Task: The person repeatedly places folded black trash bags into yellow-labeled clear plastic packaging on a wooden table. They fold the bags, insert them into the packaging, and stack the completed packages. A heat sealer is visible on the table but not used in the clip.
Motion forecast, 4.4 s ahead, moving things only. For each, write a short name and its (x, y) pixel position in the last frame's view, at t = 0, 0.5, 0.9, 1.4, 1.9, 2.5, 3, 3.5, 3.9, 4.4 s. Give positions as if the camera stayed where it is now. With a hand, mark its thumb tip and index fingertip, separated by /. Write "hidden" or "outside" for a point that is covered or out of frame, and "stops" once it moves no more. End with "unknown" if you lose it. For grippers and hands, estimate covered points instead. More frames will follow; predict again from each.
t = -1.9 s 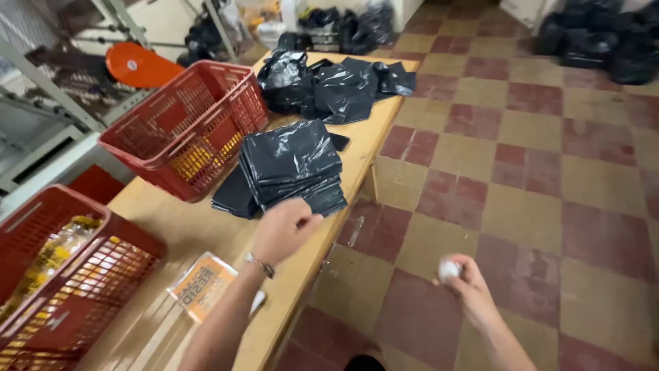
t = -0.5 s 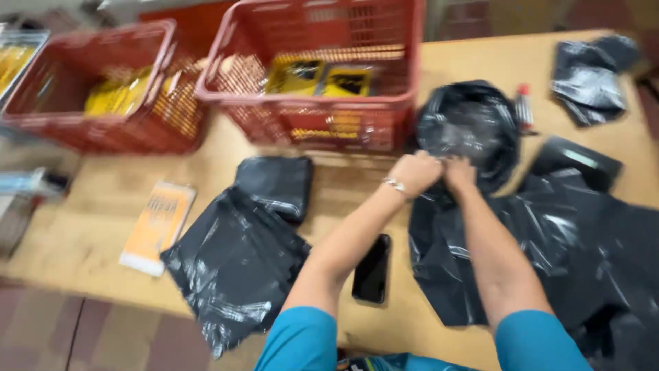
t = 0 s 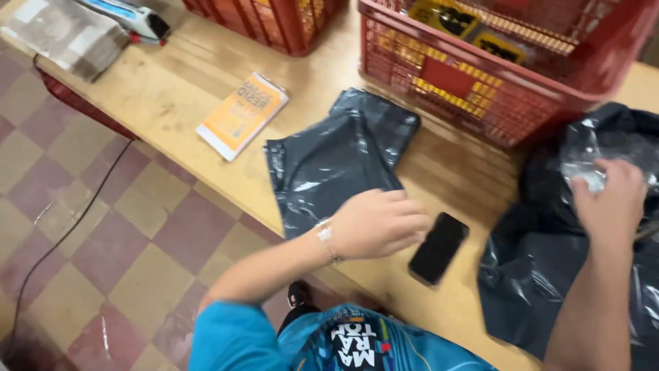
fanned stack of black trash bags: (329, 170) (355, 175) (358, 196) stops
stack of yellow-labeled packaging sleeves: (243, 115) (243, 115) (232, 105) (248, 116) (243, 109) (226, 98) (227, 99) (224, 99) (245, 116) (237, 98)
left hand: (425, 236)/(419, 230) (218, 223)/(218, 220) (246, 151)/(241, 131) (250, 130)/(247, 127) (219, 105)/(221, 108) (224, 148)/(232, 119) (197, 99)/(203, 90) (209, 151)/(220, 127) (197, 148)/(203, 143) (194, 106)/(199, 108)
right hand: (578, 181)/(597, 162) (280, 210)/(291, 169) (221, 195)/(227, 173) (261, 145)/(272, 142) (251, 132)/(272, 132) (248, 130)/(263, 128) (225, 123)/(237, 112) (238, 132)/(259, 124) (279, 100)/(300, 95) (268, 107)/(280, 115)

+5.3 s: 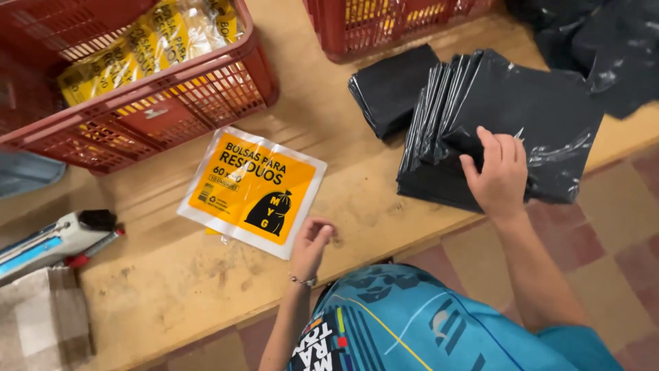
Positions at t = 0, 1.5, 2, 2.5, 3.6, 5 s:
folded black trash bags: (525, 124) (355, 200) (357, 197) (362, 207) (354, 223) (331, 247)
yellow-labeled plastic sleeve: hidden hidden hidden hidden (252, 180) (286, 205)
left hand: (330, 227)/(330, 226) (339, 212)/(331, 195) (315, 198)/(309, 203) (332, 193)/(322, 189) (283, 206)/(282, 206) (301, 278)/(296, 272)
right hand: (466, 151)/(482, 129) (354, 229)/(348, 215) (366, 263)/(346, 239) (372, 217)/(368, 186) (367, 206)/(370, 211) (350, 208)/(354, 207)

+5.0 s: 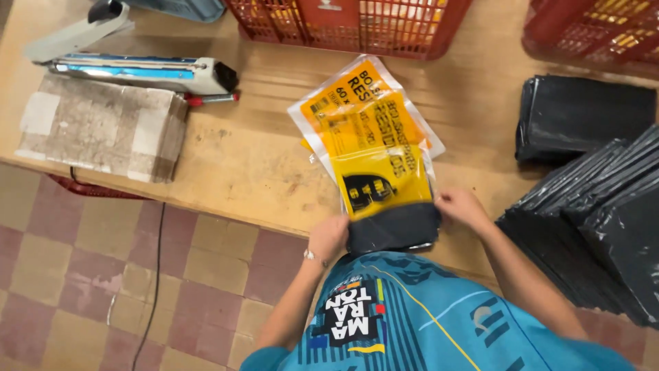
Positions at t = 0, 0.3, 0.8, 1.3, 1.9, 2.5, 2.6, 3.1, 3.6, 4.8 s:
folded black trash bags: (391, 222) (388, 218) (299, 155) hidden hidden hidden hidden hidden hidden hidden
yellow-labeled plastic sleeve: (379, 160) (391, 180) (291, 148) (235, 140) (241, 147) stops
folded black trash bags: hidden hidden hidden outside (463, 223) (455, 216) (461, 215) (436, 210) (403, 207) (392, 209)
left hand: (347, 228)/(347, 220) (369, 246)/(361, 228) (241, 143)/(239, 143) (266, 161)/(262, 171) (435, 198)/(433, 168) (391, 182)/(383, 166) (389, 173)/(382, 167) (384, 157)/(383, 158) (391, 154)/(389, 153) (391, 154)/(396, 152)
right hand: (434, 201)/(437, 202) (422, 215)/(424, 226) (522, 209)/(517, 207) (614, 254)/(634, 249) (410, 244)/(414, 233) (484, 215)/(485, 221) (490, 217)/(490, 222) (460, 208)/(459, 214) (415, 198)/(413, 198) (394, 184)/(391, 180)

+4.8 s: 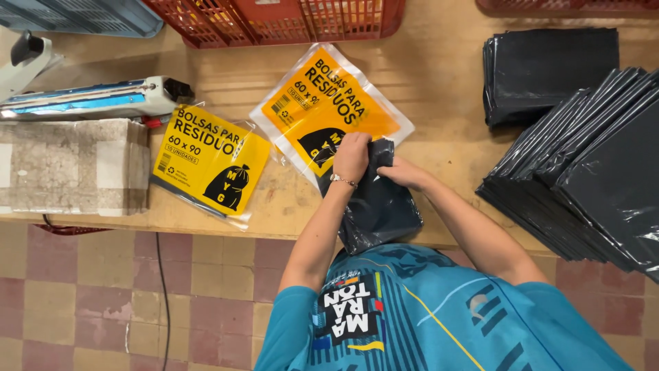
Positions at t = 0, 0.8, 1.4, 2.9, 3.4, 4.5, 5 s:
yellow-labeled plastic sleeve: (333, 115) (329, 117) (332, 120) (200, 160) stops
folded black trash bags: hidden hidden hidden outside outside (435, 203) (436, 196)
left hand: (365, 142)/(370, 139) (320, 183)/(312, 179) (320, 192)/(311, 185) (242, 182)/(234, 184) (346, 191)/(343, 183) (370, 178)/(358, 163) (363, 158)/(358, 160)
right hand: (373, 172)/(370, 168) (394, 135)/(401, 138) (391, 139)/(400, 136) (587, 221)/(600, 205) (607, 219)/(603, 211) (453, 201)/(456, 194) (459, 196)/(458, 184)

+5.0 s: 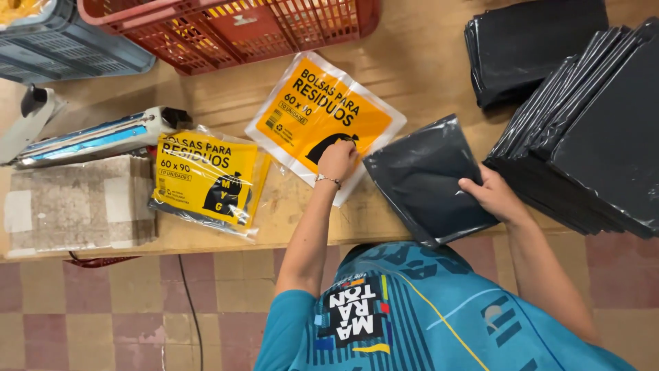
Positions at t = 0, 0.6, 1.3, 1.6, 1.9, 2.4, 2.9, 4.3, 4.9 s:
folded black trash bags: (432, 181) (388, 193) (376, 188) (391, 207) (379, 201) (309, 186) hidden hidden hidden
yellow-labeled plastic sleeve: (325, 124) (325, 120) (309, 125) (344, 164) (329, 186) (156, 261) (199, 184) (186, 185) (186, 185)
folded black trash bags: hidden hidden hidden hidden hidden hidden outside (439, 179) (423, 181)
left hand: (357, 154)/(353, 157) (354, 149)/(351, 146) (325, 193)/(316, 188) (350, 230)/(348, 221) (340, 233)/(337, 224) (252, 210)/(254, 183) (228, 200)/(229, 200) (361, 160)/(354, 157) (350, 148)/(350, 151)
right hand: (455, 178)/(452, 167) (400, 177)/(392, 162) (386, 122)/(390, 128) (430, 186)/(434, 187) (424, 189)/(429, 198) (406, 187)/(400, 181) (610, 201)/(624, 181) (466, 176)/(468, 176) (451, 177)/(453, 183)

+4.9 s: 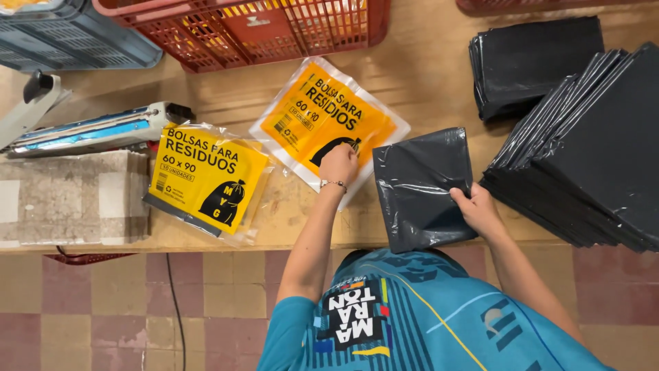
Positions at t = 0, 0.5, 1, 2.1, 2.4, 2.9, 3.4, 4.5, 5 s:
folded black trash bags: (424, 190) (388, 194) (381, 191) (243, 185) hidden hidden hidden hidden hidden
yellow-labeled plastic sleeve: (329, 126) (328, 125) (327, 126) (232, 172) (182, 172) (201, 181) stops
folded black trash bags: hidden hidden hidden hidden (651, 150) (491, 193) (427, 211) (396, 197) (378, 198)
left hand: (353, 154)/(353, 157) (364, 157)/(359, 158) (332, 191)/(325, 186) (192, 209)/(185, 196) (188, 202)/(188, 197) (336, 179)/(336, 171) (354, 160)/(354, 165) (364, 163)/(355, 157) (351, 173)/(349, 171)
right hand: (452, 187)/(454, 193) (401, 183)/(398, 184) (390, 134)/(394, 139) unknown

